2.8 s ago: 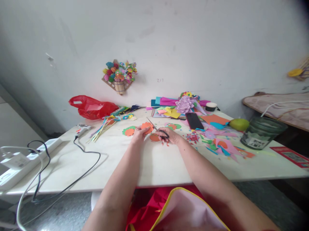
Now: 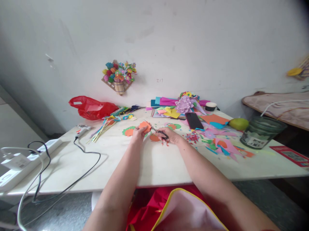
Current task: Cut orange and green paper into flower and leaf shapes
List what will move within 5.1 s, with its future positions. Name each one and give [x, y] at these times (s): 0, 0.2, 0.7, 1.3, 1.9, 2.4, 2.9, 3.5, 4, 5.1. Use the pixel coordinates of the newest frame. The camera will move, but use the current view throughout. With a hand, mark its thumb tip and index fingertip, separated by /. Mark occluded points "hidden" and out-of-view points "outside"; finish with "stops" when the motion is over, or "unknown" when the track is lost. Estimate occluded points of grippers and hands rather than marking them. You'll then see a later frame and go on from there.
orange paper flower: [145, 126] [145, 127] [146, 127] [148, 128] [149, 129] [147, 127] [146, 126] [152, 131] [153, 130] [147, 126]
black-handled scissors: [157, 131] [157, 131] [157, 131] [157, 130] [157, 130] [157, 131] [158, 129] [163, 124] [161, 125] [158, 130]
left hand: [148, 126]/[146, 125] [148, 126]/[146, 125] [149, 126]/[146, 127] [150, 128]/[145, 129] [150, 128]/[148, 128] [149, 126]/[146, 127] [150, 126]/[145, 127] [155, 133]/[153, 132] [155, 133]/[154, 131] [150, 126]/[147, 126]
right hand: [153, 134]/[157, 136] [153, 134]/[157, 136] [153, 133]/[157, 136] [153, 133]/[157, 136] [152, 134]/[156, 135] [152, 135]/[157, 136] [153, 133]/[158, 134] [156, 128]/[158, 124] [157, 131]/[158, 126] [153, 132]/[157, 136]

